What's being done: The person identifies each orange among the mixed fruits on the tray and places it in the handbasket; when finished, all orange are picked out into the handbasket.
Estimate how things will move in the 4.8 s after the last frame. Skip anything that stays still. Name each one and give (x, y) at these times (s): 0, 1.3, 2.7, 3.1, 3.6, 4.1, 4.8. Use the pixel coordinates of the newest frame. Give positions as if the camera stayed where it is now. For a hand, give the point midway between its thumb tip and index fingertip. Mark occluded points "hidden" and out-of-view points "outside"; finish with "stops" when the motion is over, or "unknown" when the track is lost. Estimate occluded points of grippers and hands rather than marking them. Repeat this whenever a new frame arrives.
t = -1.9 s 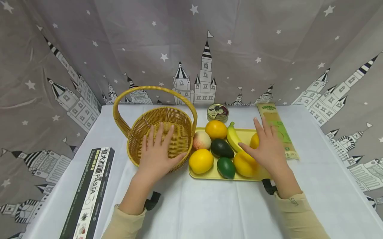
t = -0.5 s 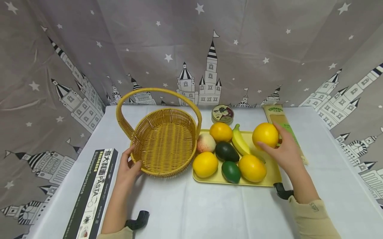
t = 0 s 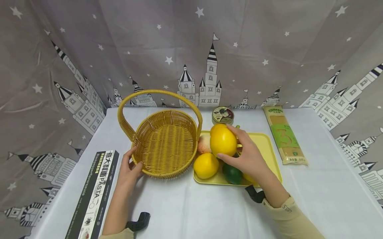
orange: (223, 141) (160, 161) stops
right hand: (215, 139) (150, 159) (148, 156) (149, 151) (170, 141) (240, 127) (248, 160)

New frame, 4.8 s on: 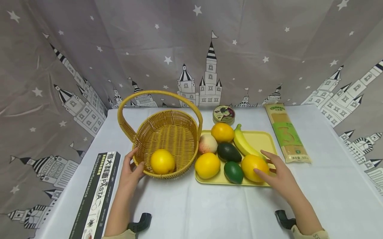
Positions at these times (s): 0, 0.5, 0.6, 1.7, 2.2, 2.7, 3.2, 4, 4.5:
orange: (254, 168) (255, 168) (255, 168) (246, 154) (217, 147) (183, 146) (176, 148) stops
right hand: (250, 159) (246, 165) (246, 165) (238, 152) (210, 144) (175, 143) (169, 145) (167, 147) (168, 150)

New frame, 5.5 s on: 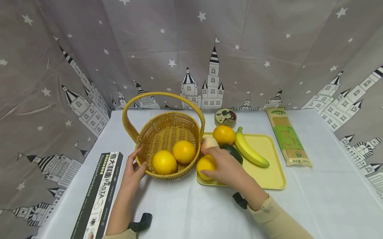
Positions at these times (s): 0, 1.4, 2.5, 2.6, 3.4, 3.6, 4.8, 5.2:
orange: (207, 167) (206, 166) (172, 145) (167, 143) (155, 139) (152, 141) (156, 144) (156, 144)
right hand: (195, 161) (196, 166) (163, 143) (158, 142) (146, 138) (144, 139) (173, 134) (198, 132)

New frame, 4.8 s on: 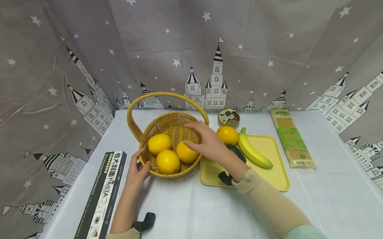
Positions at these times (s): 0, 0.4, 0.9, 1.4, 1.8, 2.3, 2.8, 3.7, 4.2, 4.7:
orange: (227, 135) (227, 135) (227, 135) (225, 134) (226, 134) (228, 133) (227, 130) (200, 142) (179, 133) (174, 129)
right hand: (177, 134) (201, 133) (220, 129) (216, 132) (216, 132) (219, 131) (219, 129) (193, 139) (171, 130) (166, 127)

